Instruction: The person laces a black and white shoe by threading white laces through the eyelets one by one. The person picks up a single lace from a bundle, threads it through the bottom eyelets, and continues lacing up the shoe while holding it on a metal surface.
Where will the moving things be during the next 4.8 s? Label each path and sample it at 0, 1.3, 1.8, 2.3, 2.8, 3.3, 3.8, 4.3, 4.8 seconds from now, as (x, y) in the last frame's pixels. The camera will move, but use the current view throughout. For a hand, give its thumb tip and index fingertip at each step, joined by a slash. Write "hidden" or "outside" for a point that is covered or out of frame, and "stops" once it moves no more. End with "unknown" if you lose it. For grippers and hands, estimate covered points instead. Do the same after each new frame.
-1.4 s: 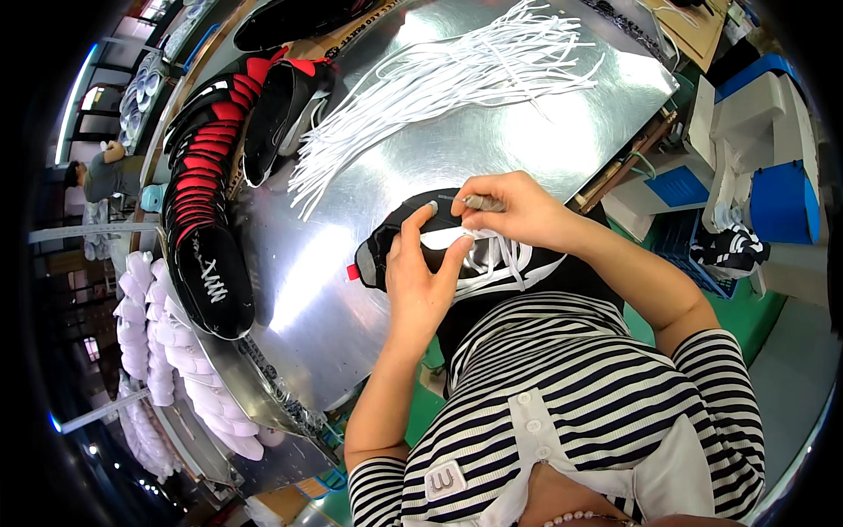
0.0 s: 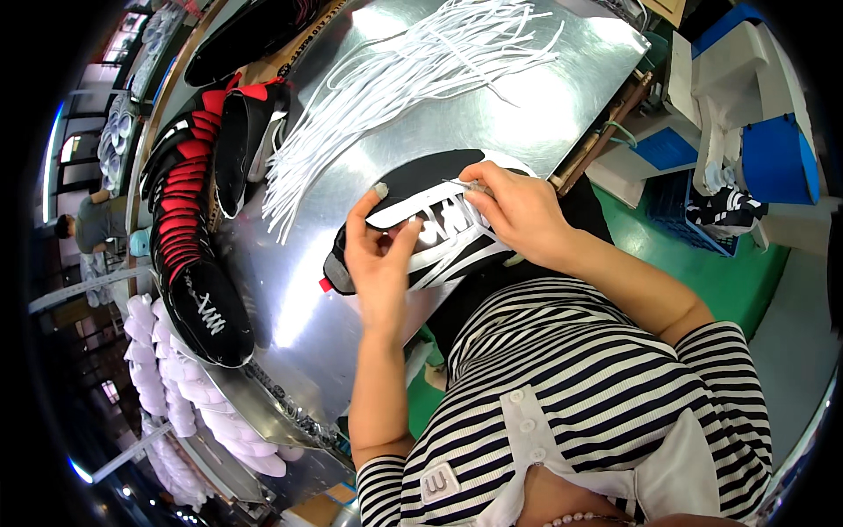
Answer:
black and white shoe upper: (429, 220) (426, 190) (407, 188) (346, 162) (335, 155) (404, 198) (408, 202) (414, 197) (411, 215)
white shoelace: (450, 231) (462, 193) (435, 225) (414, 191) (411, 201) (432, 197) (432, 202) (444, 202) (455, 227)
small metal lacing hook tool: (472, 186) (517, 201) (519, 256) (471, 260) (443, 206) (478, 188) (464, 187) (477, 212) (535, 208)
left hand: (415, 224)/(380, 191) (456, 229)/(448, 210) (425, 224)/(417, 210) (378, 214)/(377, 194) (374, 218)/(374, 197) (428, 223)/(418, 207) (443, 217)/(420, 207) (443, 217)/(424, 216) (438, 239)/(429, 241)
right hand: (469, 196)/(470, 179) (487, 213)/(491, 194) (495, 287)/(488, 275) (462, 274)/(454, 255) (421, 235)/(425, 235) (456, 203)/(450, 189) (443, 196)/(443, 180) (474, 219)/(481, 209) (523, 214)/(522, 196)

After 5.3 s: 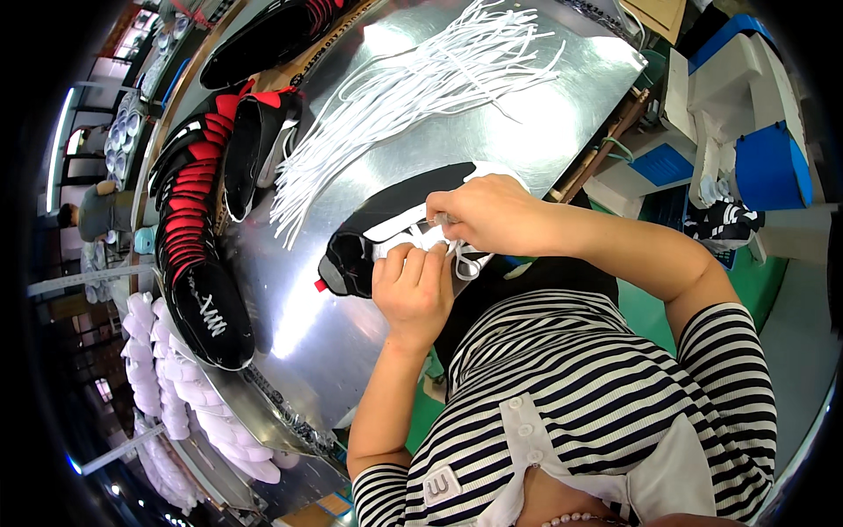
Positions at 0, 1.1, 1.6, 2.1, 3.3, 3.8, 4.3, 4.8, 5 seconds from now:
black and white shoe upper: (416, 227) (437, 237) (438, 235) (437, 233) (429, 234) (443, 234) (454, 240) (452, 236) (448, 233)
white shoelace: (450, 248) (454, 233) (459, 231) (466, 234) (442, 246) (469, 234) (475, 254) (469, 258) (462, 255)
small metal lacing hook tool: (444, 219) (454, 192) (461, 184) (465, 194) hidden hidden hidden (465, 231) (457, 236)
left hand: (446, 255)/(443, 249) (421, 215)/(400, 204) (430, 221)/(409, 206) (446, 222)/(412, 206) (414, 229)/(408, 211) (426, 214)/(413, 200) (443, 242)/(400, 199) (449, 235)/(420, 204) (446, 231)/(421, 201)
right hand: (449, 234)/(440, 217) (440, 206)/(435, 199) (444, 200)/(438, 192) (462, 206)/(458, 189) (441, 221)/(427, 184) (463, 184)/(461, 174) (455, 205)/(457, 197) (462, 234)/(449, 229) (470, 232)/(451, 226)

